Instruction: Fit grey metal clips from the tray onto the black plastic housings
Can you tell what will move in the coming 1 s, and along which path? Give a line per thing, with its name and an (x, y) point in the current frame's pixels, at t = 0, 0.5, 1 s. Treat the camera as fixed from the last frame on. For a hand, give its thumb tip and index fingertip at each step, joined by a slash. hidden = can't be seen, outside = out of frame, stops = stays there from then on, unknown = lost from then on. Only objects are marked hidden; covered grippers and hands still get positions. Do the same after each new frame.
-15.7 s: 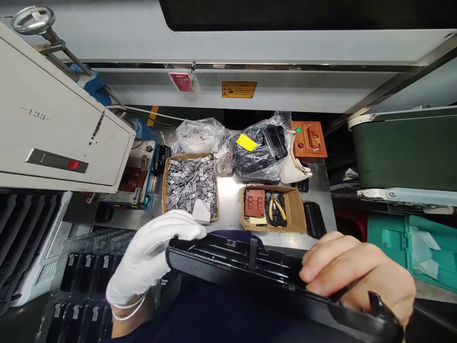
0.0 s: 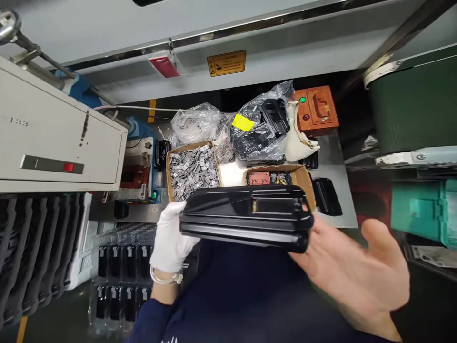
black plastic housing: (246, 217) (240, 236) (258, 223)
right hand: (363, 207)/(299, 199) (289, 253)/(258, 235) (288, 231)/(270, 226)

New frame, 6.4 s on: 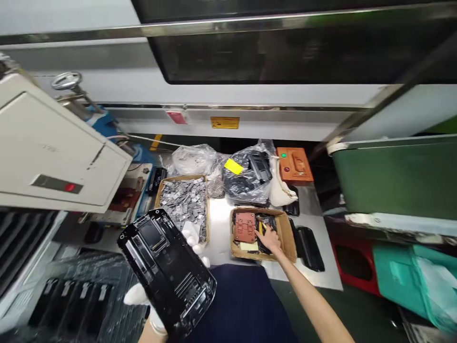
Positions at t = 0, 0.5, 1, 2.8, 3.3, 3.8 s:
black plastic housing: hidden hidden (100, 280) (224, 240) (239, 265) (202, 249)
grey metal clip: hidden hidden (191, 203) (225, 245) (238, 273) (207, 256)
right hand: (257, 230)/(265, 228) (191, 216)/(191, 213) (187, 203)/(190, 204) (229, 246)/(233, 228) (247, 289)/(254, 297) (211, 258)/(217, 270)

